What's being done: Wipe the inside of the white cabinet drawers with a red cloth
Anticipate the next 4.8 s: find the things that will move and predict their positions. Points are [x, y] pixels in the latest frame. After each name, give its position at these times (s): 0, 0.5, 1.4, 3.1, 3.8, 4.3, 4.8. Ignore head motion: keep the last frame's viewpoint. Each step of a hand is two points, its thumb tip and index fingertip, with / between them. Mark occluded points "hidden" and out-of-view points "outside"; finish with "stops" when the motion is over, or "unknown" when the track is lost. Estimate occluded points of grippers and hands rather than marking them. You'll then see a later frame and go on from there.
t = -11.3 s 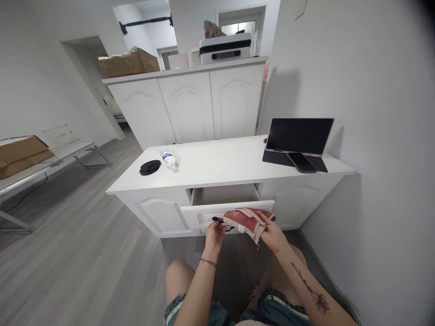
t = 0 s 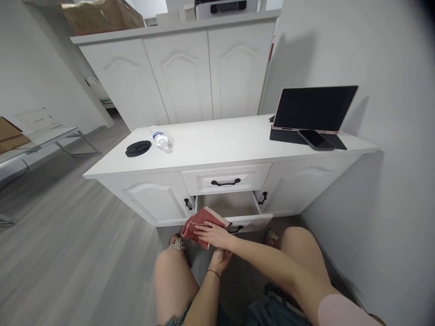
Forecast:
red cloth: [204, 225] [222, 223] [261, 228] [206, 235] [237, 233] [259, 231] hidden
white drawer with black handle: [228, 218] [229, 217] [229, 218] [230, 218] [229, 217] [228, 213] [225, 204]
left hand: [224, 235]/[226, 232] [232, 248]/[228, 237] [226, 231]/[225, 231] [202, 250]/[202, 248] [223, 229]/[223, 229] [224, 224]/[222, 223] [223, 208]/[220, 208]
right hand: [204, 241]/[196, 240] [224, 240]/[210, 234] [260, 238]/[248, 227] [218, 232]/[219, 227] unknown

